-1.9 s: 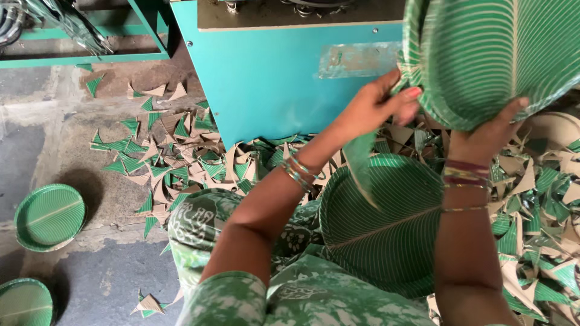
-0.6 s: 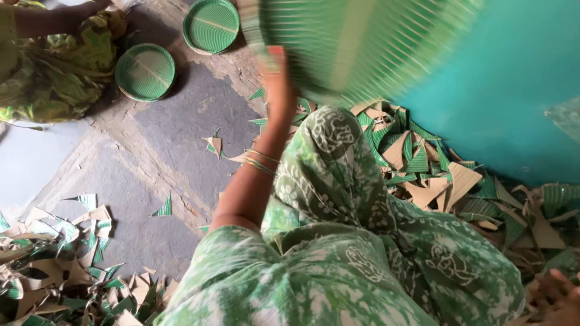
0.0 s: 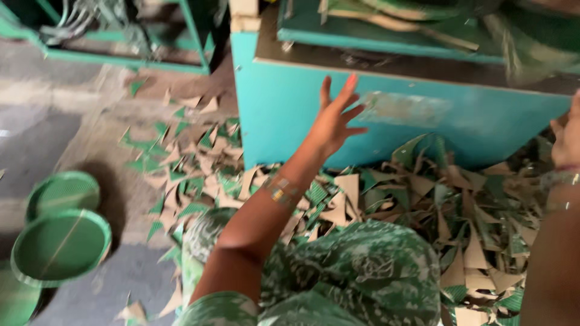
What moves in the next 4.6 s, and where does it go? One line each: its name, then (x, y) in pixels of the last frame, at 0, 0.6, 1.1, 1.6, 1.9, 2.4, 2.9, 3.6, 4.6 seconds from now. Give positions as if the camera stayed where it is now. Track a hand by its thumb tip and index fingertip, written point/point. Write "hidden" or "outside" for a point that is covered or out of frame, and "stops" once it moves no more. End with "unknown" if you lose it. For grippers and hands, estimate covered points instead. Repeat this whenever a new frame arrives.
green leaf-pattern paper plate: (399, 11) (405, 48) (331, 169) hidden hidden hidden hidden hidden hidden
green leaf-pattern paper plate: (535, 36) (556, 61) (476, 184) (361, 235) (383, 198) (477, 124) (496, 95) (480, 117) (443, 219)
left hand: (346, 87)/(326, 81) (364, 70)/(345, 65) (289, 168)/(286, 157) (317, 156)/(322, 159) (252, 154)/(266, 151) (232, 131)/(235, 131) (353, 146)/(332, 113) (352, 144)/(353, 129) (308, 187)/(309, 186)
right hand: (573, 95)/(564, 94) outside (541, 157)/(545, 140) (390, 185)/(381, 155) (438, 168)/(433, 157) (514, 149)/(513, 145) (502, 157)/(486, 141) (493, 181)/(486, 162) (477, 247)/(480, 236)

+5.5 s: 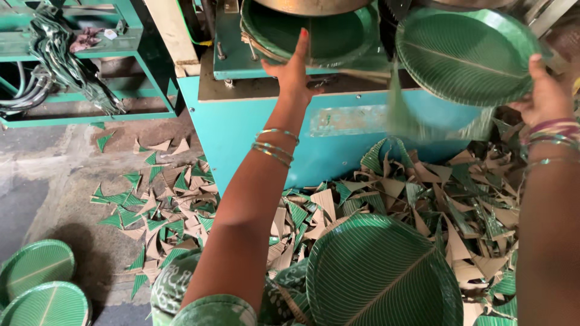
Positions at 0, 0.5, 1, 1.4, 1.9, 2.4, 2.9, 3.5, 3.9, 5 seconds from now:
green leaf-pattern paper plate: (308, 32) (298, 135) hidden hidden hidden hidden hidden hidden hidden hidden
green leaf-pattern paper plate: (469, 56) (476, 118) (300, 170) (316, 134) (343, 113) (461, 82) (412, 91) (394, 239) (339, 212) (27, 318)
left hand: (304, 35)/(265, 61) (240, 151)/(232, 140) (237, 166)/(237, 150) (179, 140)/(188, 135) (225, 144)/(218, 136) (228, 132)/(204, 120) (337, 145)/(342, 145) (310, 204)/(313, 189) (269, 211)/(275, 218) (284, 80)/(272, 91)
right hand: (530, 61)/(543, 59) (521, 121)/(524, 118) (331, 116)/(334, 88) (365, 106)/(371, 96) (404, 96)/(413, 84) (484, 123)/(499, 127) (434, 138)/(449, 122) (443, 231)/(455, 212) (447, 211)/(441, 200) (500, 69)/(531, 59)

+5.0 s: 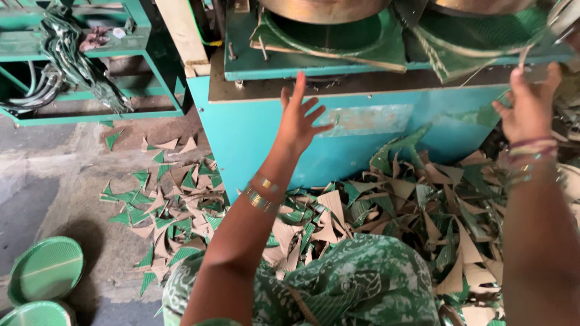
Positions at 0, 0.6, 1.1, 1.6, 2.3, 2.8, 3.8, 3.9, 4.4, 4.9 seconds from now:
green leaf-pattern paper plate: (328, 34) (339, 71) (288, 185) hidden hidden hidden hidden hidden hidden hidden
green leaf-pattern paper plate: (485, 32) (494, 65) (446, 174) (322, 212) (390, 137) (328, 114) (388, 283) (386, 287) (396, 294) (398, 283)
left hand: (299, 83)/(283, 92) (291, 99)/(279, 93) (237, 180)/(226, 172) (259, 163)/(265, 158) (203, 152)/(200, 152) (255, 139)/(253, 136) (333, 275)/(322, 251) (336, 282)/(326, 257) (294, 243)/(294, 231) (296, 192)/(291, 167)
right hand: (518, 75)/(549, 66) (534, 90)/(542, 95) (479, 165)/(485, 147) (369, 173)/(365, 152) (430, 163)/(434, 150) (390, 139)/(378, 135) (399, 220)/(395, 208) (402, 229)/(400, 215) (423, 237)/(438, 229) (437, 198)/(432, 192)

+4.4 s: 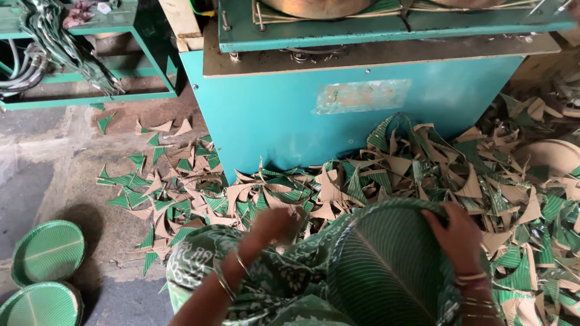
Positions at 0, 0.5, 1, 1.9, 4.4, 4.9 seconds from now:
green leaf-pattern paper plate: hidden hidden (477, 19) (311, 137) (415, 243) (51, 211)
left hand: (296, 223)/(296, 211) (298, 170)/(291, 146) (317, 27)/(284, 42) (250, 132)/(239, 121) (350, 207)/(337, 192) (47, 263)/(67, 249)
right hand: (424, 212)/(439, 204) (438, 174)/(432, 168) (537, 40)/(561, 38) (364, 92)/(378, 84) (507, 235)/(523, 227) (390, 183)/(395, 160)

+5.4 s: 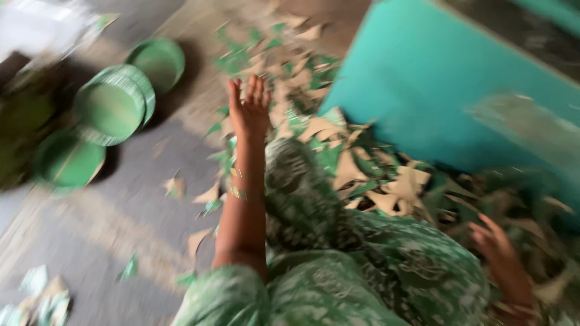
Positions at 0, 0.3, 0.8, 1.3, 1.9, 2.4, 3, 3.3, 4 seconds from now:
green leaf-pattern paper plate: hidden hidden outside (568, 61) (442, 135) hidden hidden hidden hidden
green leaf-pattern paper plate: hidden hidden outside outside (495, 192) (462, 179) (528, 182) outside (460, 48)
left hand: (229, 88)/(241, 79) (358, 84)/(369, 79) outside/(498, 37) (474, 87)/(455, 79) (403, 120)/(401, 107) (398, 72)/(404, 79) (405, 116)/(404, 107) (359, 94)/(324, 74) (396, 81)/(396, 79)
right hand: (479, 229)/(483, 217) (515, 226)/(514, 207) outside outside outside (571, 167)/outside outside outside (463, 174)/(479, 158)

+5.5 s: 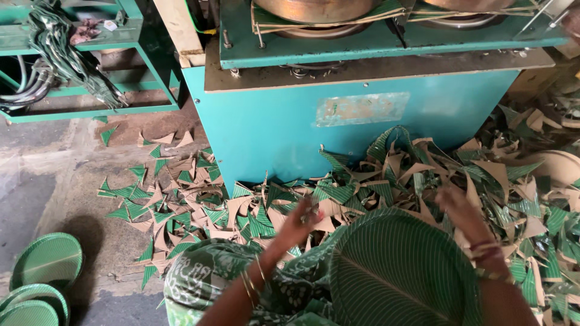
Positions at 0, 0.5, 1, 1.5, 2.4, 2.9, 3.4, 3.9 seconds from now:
green leaf-pattern paper plate: hidden (331, 45) (279, 162) hidden hidden hidden hidden hidden
green leaf-pattern paper plate: hidden (482, 24) (466, 86) (313, 189) (335, 142) (416, 65) (385, 89) (469, 181)
left hand: (323, 216)/(317, 201) (309, 48)/(286, 68) (225, 149)/(217, 137) (232, 145)/(235, 138) (219, 148)/(217, 149) (218, 139)/(199, 129) (321, 151)/(300, 162) (282, 147)/(266, 129)
right hand: (439, 193)/(438, 188) (515, 63)/(550, 53) (512, 87)/(515, 92) (325, 128)/(323, 103) (396, 104)/(403, 98) (417, 108)/(449, 97) (401, 137)/(422, 119) (477, 212)/(493, 194)

